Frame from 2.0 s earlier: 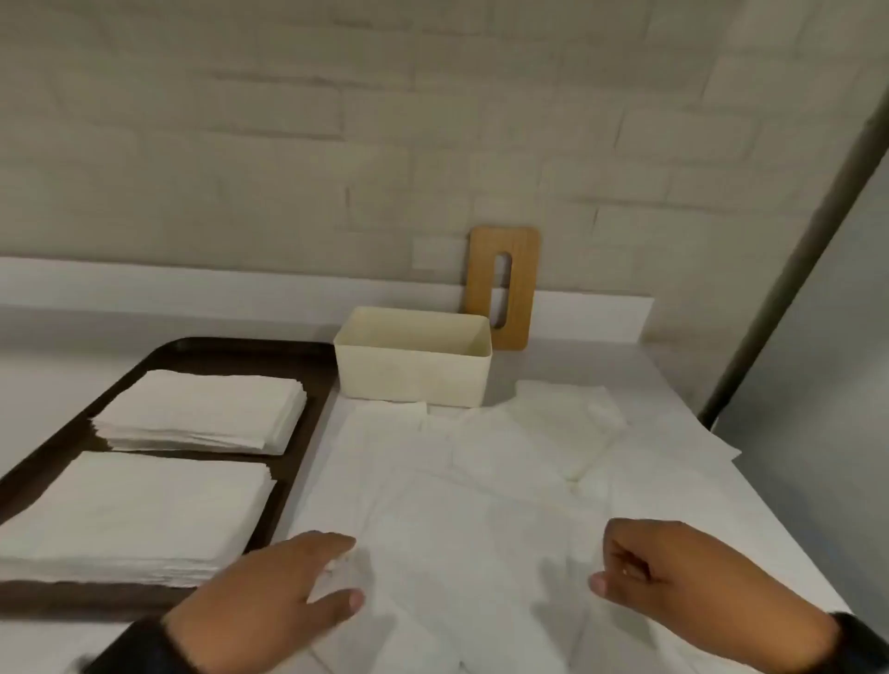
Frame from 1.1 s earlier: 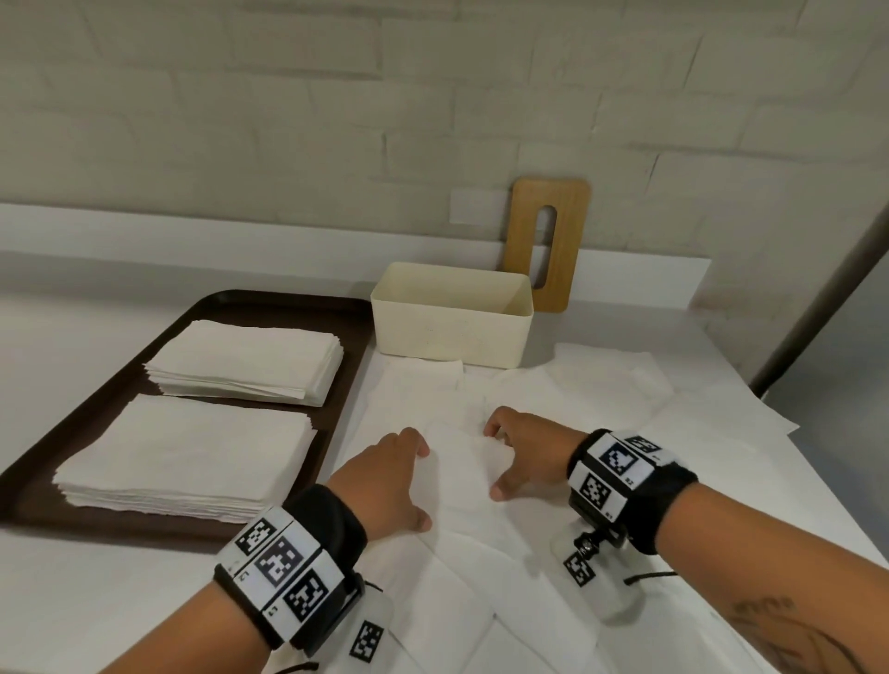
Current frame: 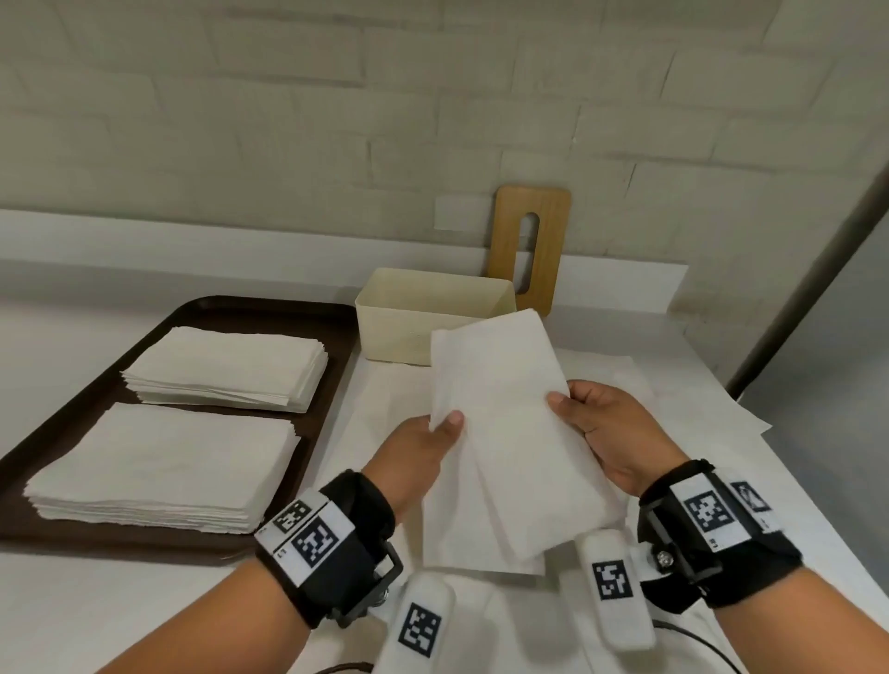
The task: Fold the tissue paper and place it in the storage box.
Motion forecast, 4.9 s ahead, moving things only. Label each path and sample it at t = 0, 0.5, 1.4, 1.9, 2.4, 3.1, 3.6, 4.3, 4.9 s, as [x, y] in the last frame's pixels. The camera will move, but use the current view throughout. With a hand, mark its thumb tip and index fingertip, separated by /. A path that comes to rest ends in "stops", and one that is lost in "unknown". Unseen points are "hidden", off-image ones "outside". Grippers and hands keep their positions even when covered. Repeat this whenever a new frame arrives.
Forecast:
white tissue paper stack: [507, 438] [471, 433] [617, 391] [554, 446] [488, 445] [496, 380] [490, 379] [500, 409] [498, 425]
left hand: [462, 404]/[473, 424] [454, 401]/[460, 391] [451, 530]/[425, 468] [456, 419]/[459, 405] [471, 421]/[469, 382] [468, 445]/[444, 393] [419, 389]/[413, 357] [423, 430]/[421, 376] [428, 447]/[425, 396]
right hand: [546, 394]/[534, 408] [537, 408]/[524, 415] [641, 363]/[644, 341] [587, 407]/[563, 381] [500, 414]/[506, 401] [489, 393]/[501, 368] [558, 387]/[577, 350] [569, 438]/[576, 397] [555, 464]/[551, 422]

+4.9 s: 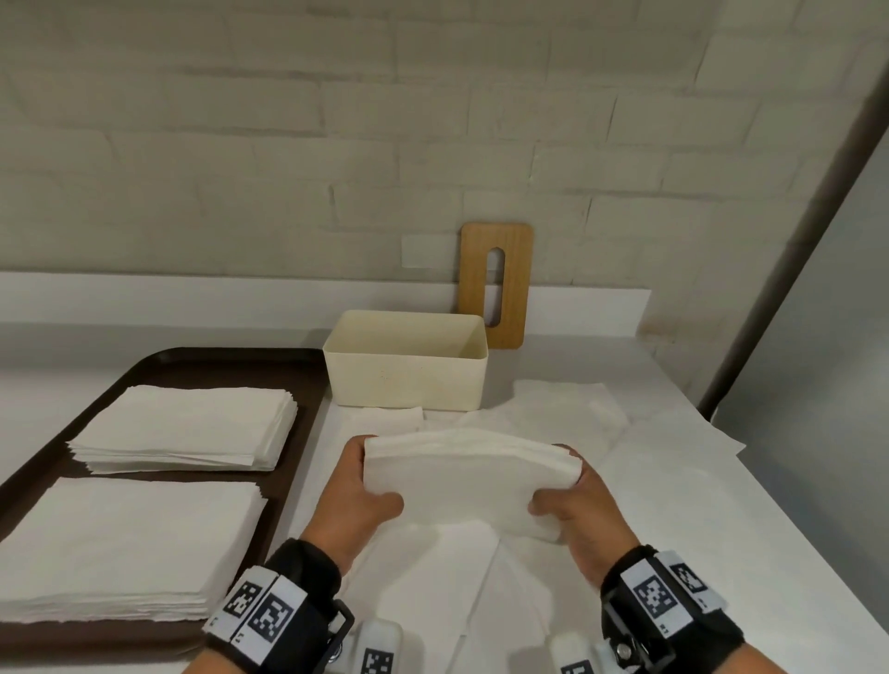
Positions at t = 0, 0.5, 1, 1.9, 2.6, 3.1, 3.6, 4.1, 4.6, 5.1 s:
white tissue paper stack: [469, 479] [465, 474] [434, 448] [449, 436] [467, 437] [480, 483] [480, 478] [478, 481] [455, 419] [479, 419]
left hand: [402, 501]/[396, 447] [405, 486]/[400, 448] [433, 420]/[397, 370] [425, 458]/[415, 406] [389, 445]/[378, 426] [402, 476]/[401, 469] [408, 484]/[406, 463] [407, 479]/[407, 468] [432, 409]/[414, 362] [430, 484]/[426, 456]
right hand: [534, 510]/[528, 464] [511, 497]/[524, 447] [457, 413]/[451, 396] [439, 441]/[450, 410] [535, 446]/[546, 408] [545, 483]/[559, 468] [546, 493]/[552, 462] [539, 476]/[552, 419] [471, 394]/[477, 354] [524, 386]/[543, 358]

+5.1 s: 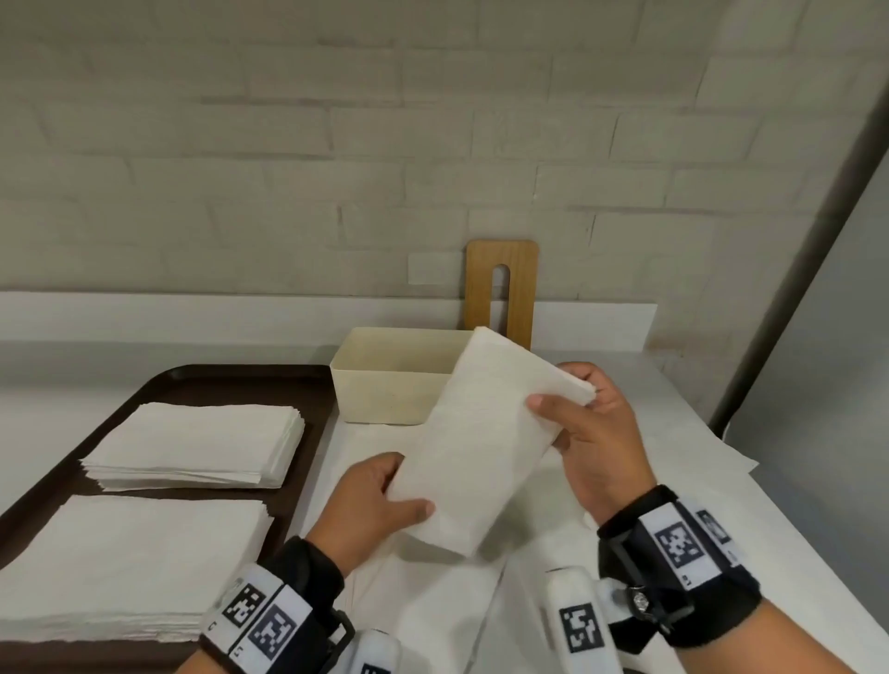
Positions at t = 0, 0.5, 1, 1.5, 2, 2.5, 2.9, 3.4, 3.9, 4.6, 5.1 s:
white tissue paper stack: [483, 438] [469, 489] [438, 314] [416, 355] hidden hidden hidden hidden hidden hidden hidden
white tissue paper stack: hidden hidden [419, 540] [419, 540] [419, 540] [419, 540] [431, 542] [407, 530] [408, 530] [415, 499] [424, 474]
left hand: [435, 503]/[430, 475] [391, 490]/[393, 475] [351, 318]/[339, 307] [356, 354]/[366, 351] [376, 346]/[376, 325] [400, 494]/[380, 458] [398, 515]/[365, 485] [376, 514]/[338, 489] [382, 530]/[332, 475] [403, 482]/[367, 469] [412, 463]/[376, 422]
right hand: [529, 404]/[546, 377] [537, 508]/[541, 495] [502, 312]/[536, 294] [474, 345]/[461, 337] [468, 353]/[465, 343] [464, 524]/[478, 485] [471, 519]/[481, 513] [442, 495]/[468, 470] [433, 505]/[451, 499] [440, 475]/[436, 463] [436, 458]/[431, 434]

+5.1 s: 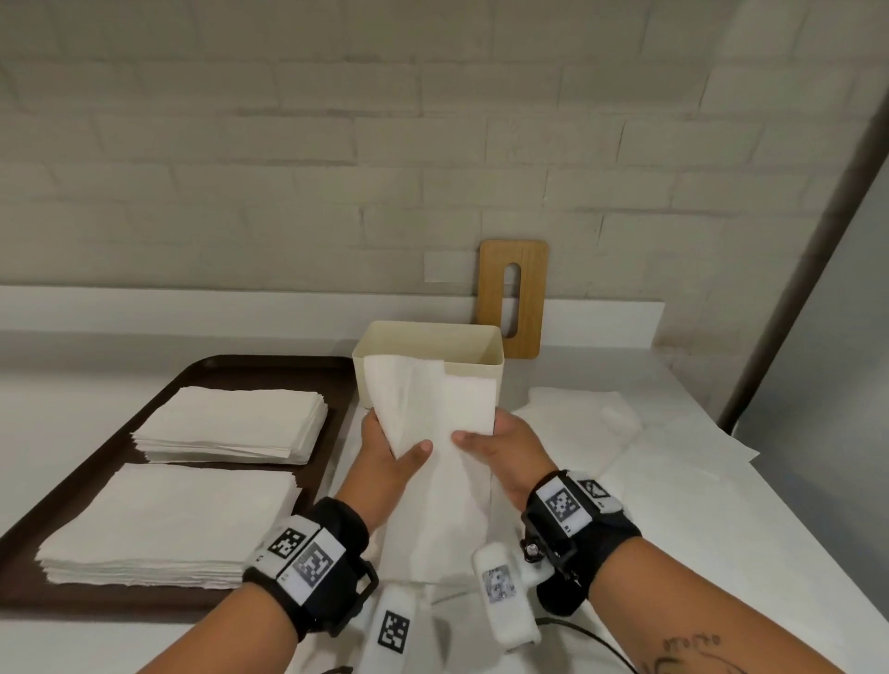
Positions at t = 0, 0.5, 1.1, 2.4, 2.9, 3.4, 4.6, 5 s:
white tissue paper stack: [438, 461] [452, 424] [455, 422] [468, 422] [450, 449] [443, 420] [471, 460] [468, 465]
left hand: [429, 438]/[396, 402] [439, 419]/[411, 387] [413, 389]/[425, 375] [388, 394]/[392, 409] [444, 430]/[414, 390] [444, 418]/[414, 367] [399, 456]/[413, 423] [414, 466]/[408, 430]
right hand: [451, 435]/[446, 413] [462, 413]/[488, 375] [458, 428]/[474, 383] [510, 395]/[502, 405] [447, 419]/[459, 403] [447, 402]/[460, 365] [530, 467]/[523, 430] [525, 468]/[523, 430]

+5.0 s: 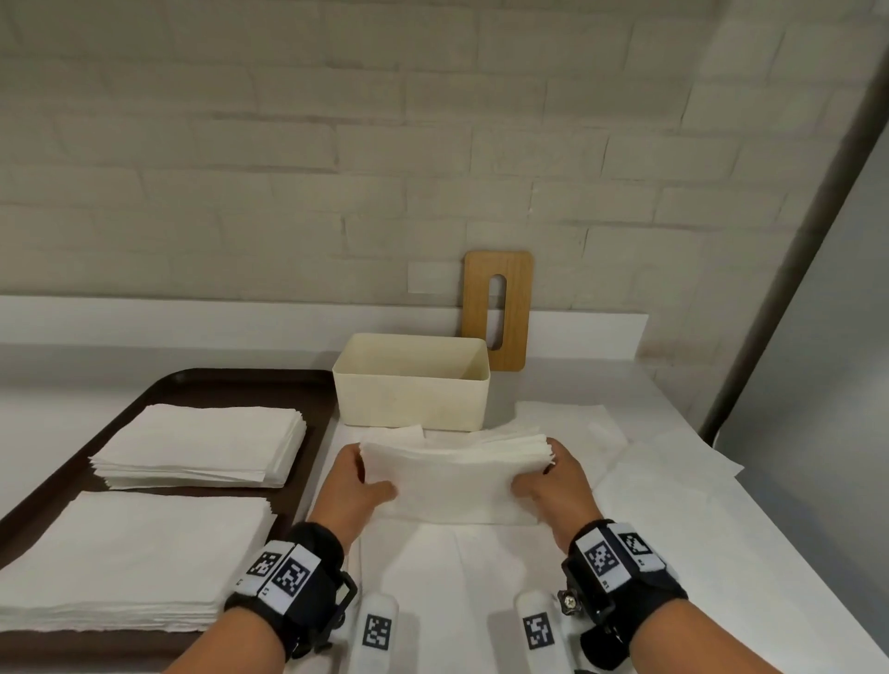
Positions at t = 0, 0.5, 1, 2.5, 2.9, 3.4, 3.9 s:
white tissue paper stack: [453, 479] [452, 474] [435, 423] [438, 468] [442, 468] [438, 413] [428, 431]
left hand: [397, 488]/[390, 450] [407, 468]/[401, 444] [421, 398]/[389, 353] [380, 483]/[379, 443] [387, 475]/[386, 445] [411, 404]/[391, 376] [425, 467]/[418, 430]
right hand: [513, 489]/[510, 449] [503, 474]/[516, 430] [447, 408]/[445, 376] [507, 472]/[499, 439] [507, 467]/[500, 430] [448, 400]/[443, 380] [435, 413]/[438, 387]

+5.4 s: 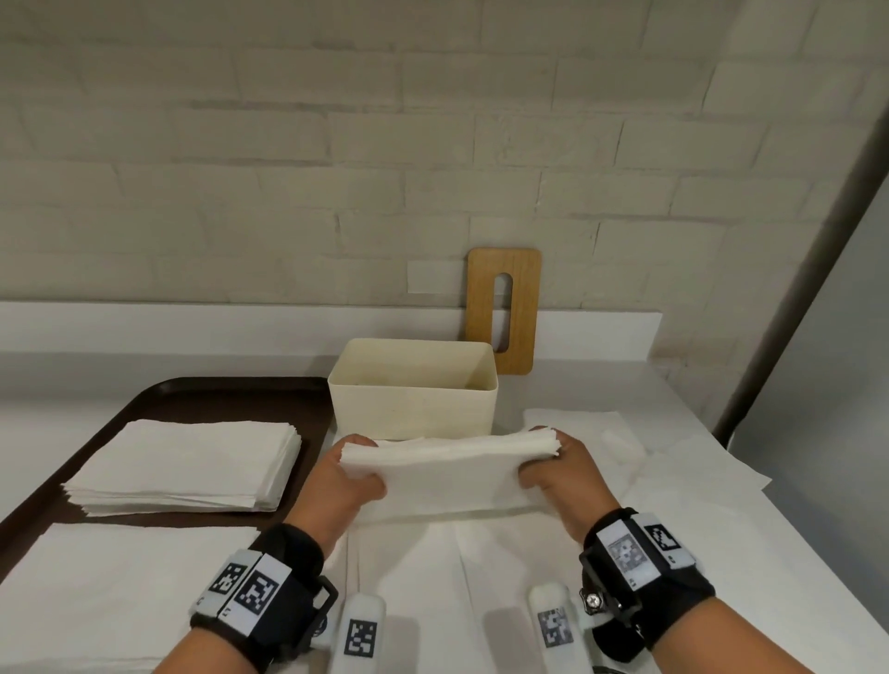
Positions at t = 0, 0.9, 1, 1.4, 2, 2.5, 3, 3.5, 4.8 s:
white tissue paper stack: [450, 475] [449, 450] [452, 455] [454, 389] [450, 429] [452, 437] [451, 472] [427, 364] hidden
left hand: [383, 489]/[386, 465] [440, 430]/[441, 412] [430, 408]/[412, 369] [428, 385]/[433, 349] [451, 449]/[419, 407] [374, 447]/[368, 430] [385, 477]/[385, 450] [345, 336]/[349, 337] [378, 402]/[367, 396]
right hand: [525, 483]/[514, 453] [449, 457]/[441, 440] [455, 430]/[449, 408] [459, 385]/[457, 351] [448, 434]/[464, 403] [524, 446]/[529, 407] [526, 481]/[517, 452] [492, 360]/[500, 350] [427, 437]/[441, 440]

